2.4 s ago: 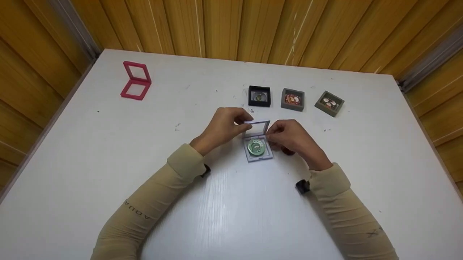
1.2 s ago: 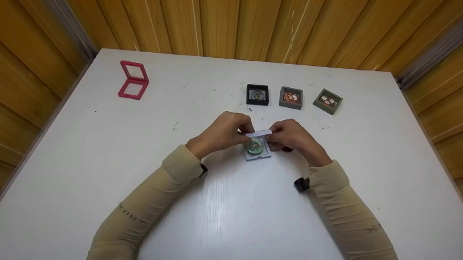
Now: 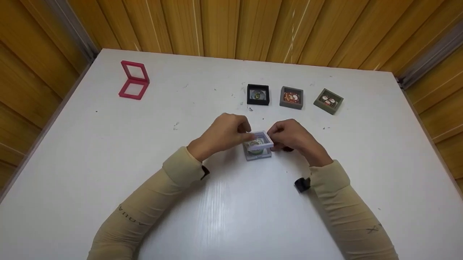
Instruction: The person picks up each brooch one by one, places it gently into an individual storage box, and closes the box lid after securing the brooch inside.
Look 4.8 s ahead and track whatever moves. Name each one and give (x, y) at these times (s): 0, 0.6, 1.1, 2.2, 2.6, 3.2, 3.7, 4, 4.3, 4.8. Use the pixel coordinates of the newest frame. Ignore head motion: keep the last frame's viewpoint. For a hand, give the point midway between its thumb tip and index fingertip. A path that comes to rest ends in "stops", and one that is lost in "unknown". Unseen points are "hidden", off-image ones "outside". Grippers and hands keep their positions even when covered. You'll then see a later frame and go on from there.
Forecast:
left hand: (254, 141) (245, 141) stops

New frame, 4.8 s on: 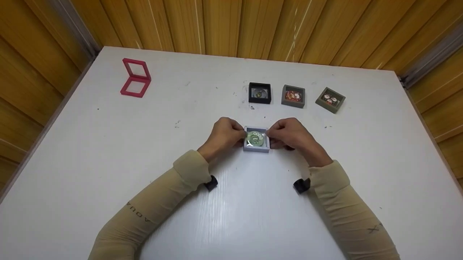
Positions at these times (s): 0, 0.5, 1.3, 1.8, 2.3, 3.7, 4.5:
lavender display box with green brooch: (257, 139) (257, 139) (256, 138) (254, 132) (266, 125) (287, 121) (310, 119)
left hand: (249, 137) (249, 137) (249, 136) (247, 130) (258, 123) (148, 57) (132, 59)
right hand: (271, 137) (271, 137) (271, 135) (269, 130) (280, 123) (302, 121) (327, 120)

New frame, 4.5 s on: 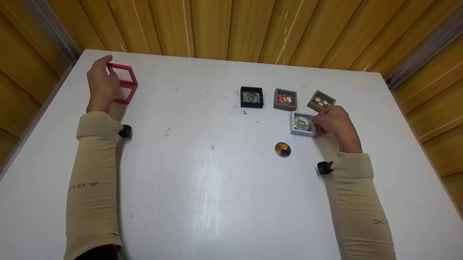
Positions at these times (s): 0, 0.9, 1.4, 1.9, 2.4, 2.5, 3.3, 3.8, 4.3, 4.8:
lavender display box with green brooch: (303, 123) (316, 126) stops
pink hinged display box: (123, 84) (127, 83) (132, 86) (144, 93) (161, 98) (164, 99) (189, 107) (201, 113) (209, 116) (210, 117)
left hand: (117, 63) (114, 71) (120, 72) (131, 76) (151, 80) (154, 81) (183, 89) (197, 95) (204, 100) (204, 100)
right hand: (319, 123) (332, 127) (333, 120) (316, 123) (298, 132) (296, 133) (285, 146) (283, 147) stops

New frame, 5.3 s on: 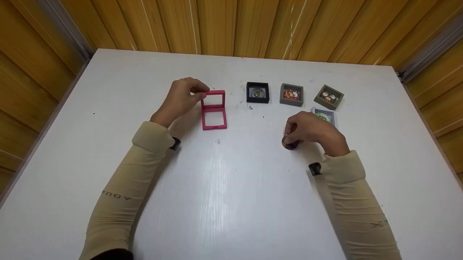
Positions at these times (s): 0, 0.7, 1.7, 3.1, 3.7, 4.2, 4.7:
pink hinged display box: (213, 110) (223, 115) (241, 122) (251, 129) stops
round orange and purple brooch: (290, 142) (282, 130) (265, 127) (252, 136) stops
left hand: (211, 95) (221, 100) (240, 108) (250, 115) stops
right hand: (292, 142) (285, 128) (270, 124) (258, 132) (257, 131) (259, 130) (264, 129)

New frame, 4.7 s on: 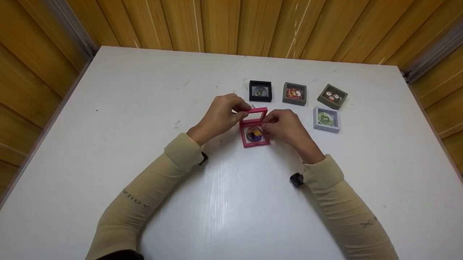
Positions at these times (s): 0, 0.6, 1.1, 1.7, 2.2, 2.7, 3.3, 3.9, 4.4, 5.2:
left hand: (253, 114) (254, 116) (256, 124) (255, 134) (256, 140) (256, 142) (242, 131) (246, 131) stops

